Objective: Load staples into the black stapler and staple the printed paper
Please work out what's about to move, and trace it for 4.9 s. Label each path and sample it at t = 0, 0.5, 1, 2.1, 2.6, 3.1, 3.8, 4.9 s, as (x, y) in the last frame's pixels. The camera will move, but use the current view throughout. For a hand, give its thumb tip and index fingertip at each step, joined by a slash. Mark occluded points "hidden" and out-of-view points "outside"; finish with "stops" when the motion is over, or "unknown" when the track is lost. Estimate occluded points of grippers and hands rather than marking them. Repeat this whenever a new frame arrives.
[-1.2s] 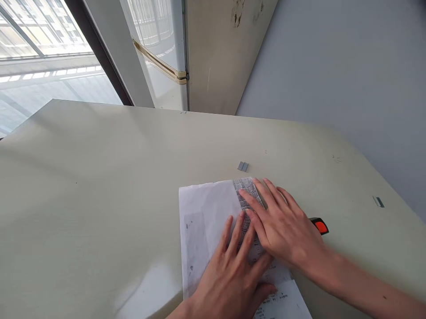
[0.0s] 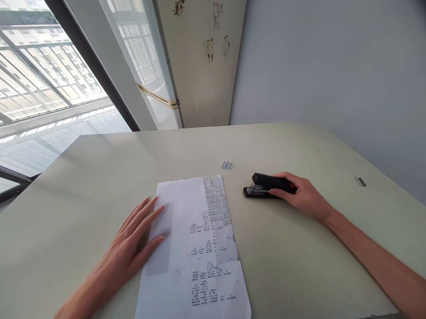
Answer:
black stapler: (270, 186) (283, 172) (300, 163) (231, 194) (229, 196) (228, 196) (229, 206) (233, 197)
printed paper sheets: (194, 244) (208, 240) (289, 233) (314, 198) stops
long silver staple strip: hidden hidden hidden hidden hidden (204, 200) (204, 199) (212, 215)
left hand: (160, 236)/(164, 207) (179, 253)/(184, 219) (265, 232)/(261, 197) (188, 176)/(195, 181) (190, 178)/(197, 183) (171, 172)/(182, 180) (183, 176)/(196, 178) (201, 195)/(201, 176)
right hand: (270, 190)/(269, 184) (288, 170)/(283, 172) (309, 159)/(302, 162) (230, 198)/(230, 191) (245, 181)/(236, 186) (245, 182)/(236, 188) (230, 199)/(226, 203) (234, 194)/(236, 187)

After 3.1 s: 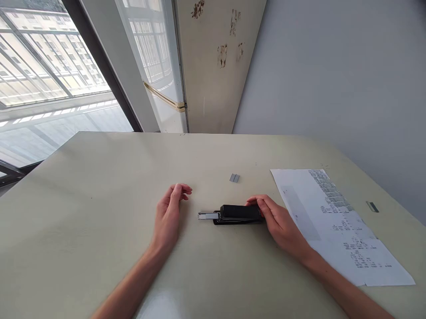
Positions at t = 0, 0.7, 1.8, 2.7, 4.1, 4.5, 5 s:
black stapler: (238, 214) (241, 228) (245, 217) (223, 184) (201, 165) stops
long silver staple strip: (210, 215) (211, 214) (219, 235) (219, 235) (278, 203) (379, 207) (376, 207)
left hand: (179, 185)/(190, 193) (192, 189)/(206, 194) (211, 214)/(211, 190) (223, 241)/(216, 228) (218, 210)/(219, 206) (206, 184)/(210, 180) (210, 183)/(214, 179)
right hand: (259, 201)/(247, 206) (245, 222)/(237, 223) (248, 215)/(247, 204) (226, 189)/(229, 180) (285, 206)/(279, 207) (389, 215)/(387, 214) (384, 213)/(383, 215)

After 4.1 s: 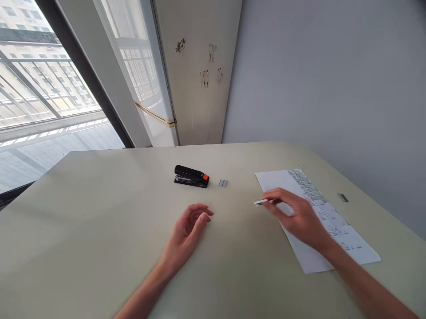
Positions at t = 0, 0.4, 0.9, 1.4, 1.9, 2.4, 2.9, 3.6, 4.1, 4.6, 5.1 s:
printed paper sheets: (308, 215) (308, 215) (308, 215) (308, 215) (311, 216) (306, 217) (295, 244) (235, 259) (211, 260) (199, 249) (199, 249)
long silver staple strip: (262, 202) (351, 198) (348, 199) (349, 205) stops
left hand: (207, 212)/(209, 209) (196, 190)/(201, 187) (200, 189)/(204, 186) (181, 204)/(185, 207) (184, 207)/(187, 211) (184, 209)/(187, 212) (185, 210)/(188, 213) (191, 227)/(192, 212) (181, 217)/(184, 203) (175, 209)/(177, 199) (194, 173)/(189, 167)
right hand: (265, 203)/(261, 205) (358, 204)/(357, 204) (355, 203)/(355, 205) (346, 216)/(346, 214) (345, 220)/(339, 212) (324, 228)/(316, 209) (316, 262)/(306, 233) (277, 276)/(262, 248) (254, 204)/(249, 207) (249, 194)/(245, 198) (251, 192)/(246, 196)

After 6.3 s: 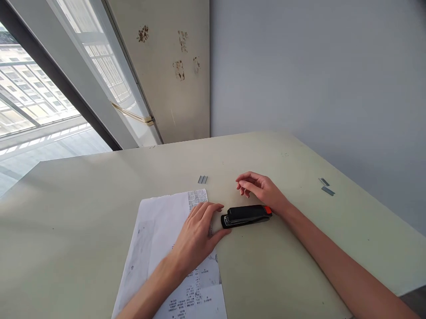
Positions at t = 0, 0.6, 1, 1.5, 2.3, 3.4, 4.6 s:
short silver staple strip: (200, 179) (200, 179) (200, 179) (200, 179) (200, 179) (199, 180) (198, 212)
left hand: (229, 229)/(225, 211) (224, 226)/(222, 222) (224, 226)/(222, 223) (225, 226)/(222, 223) (223, 226)/(221, 223) (204, 182)/(202, 179) (200, 214)/(206, 212)
right hand: (240, 181)/(237, 184) (236, 183)/(233, 188) (237, 183)/(234, 188) (238, 183)/(235, 187) (234, 197)/(230, 202) stops

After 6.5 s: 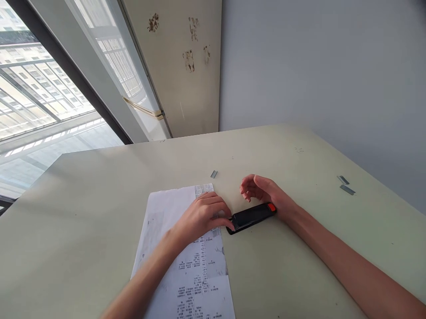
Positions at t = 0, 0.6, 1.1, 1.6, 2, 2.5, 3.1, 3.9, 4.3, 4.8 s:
black stapler: (252, 217) (254, 219) (254, 219) (254, 219) (242, 227) (236, 229) (237, 230) (233, 229) (244, 226) (258, 221)
printed paper sheets: (181, 248) (181, 249) (182, 259) (206, 262) (203, 266) (201, 263) stops
left hand: (239, 223)/(230, 222) (203, 196)/(199, 185) (198, 191)/(190, 198) (204, 196)/(200, 187) (237, 305)/(239, 252) (239, 282)/(241, 243) (238, 275)/(238, 238) (238, 279)/(239, 239) (238, 278)/(240, 239) (238, 281)/(235, 246)
right hand: (253, 175)/(243, 189) (246, 185)/(242, 192) (244, 190)/(240, 195) (242, 195)/(240, 197) (222, 204)/(219, 195) (221, 208)/(214, 200) (223, 211)/(215, 199) (219, 210)/(213, 201) (218, 212)/(212, 203) (221, 217)/(210, 198)

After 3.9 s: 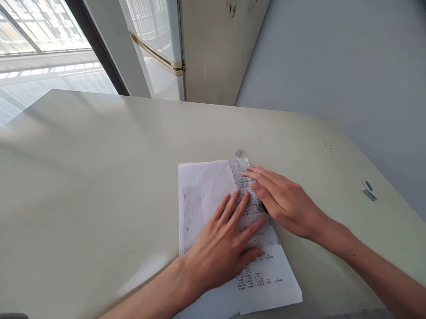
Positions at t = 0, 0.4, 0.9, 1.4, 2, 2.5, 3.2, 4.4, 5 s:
black stapler: (265, 206) (278, 205) (294, 203) (274, 206) (280, 187) (284, 189) (285, 188) (284, 183) (285, 183)
printed paper sheets: (228, 230) (228, 230) (228, 230) (228, 230) (189, 215) (197, 173) (199, 174) (201, 180) (200, 183)
left hand: (263, 253)/(269, 217) (263, 252)/(273, 216) (264, 255)/(261, 222) (253, 251)/(262, 219) (198, 218)/(203, 184) (207, 172)/(206, 152) (209, 173)/(208, 153) (209, 178)/(210, 156) (210, 183)/(210, 160)
right hand: (254, 185)/(241, 175) (251, 187)/(239, 178) (246, 192)/(237, 172) (269, 196)/(255, 175) (281, 189)/(278, 182) (286, 190)/(281, 185) (287, 190)/(281, 181) (286, 185)/(281, 180) (308, 174)/(283, 176)

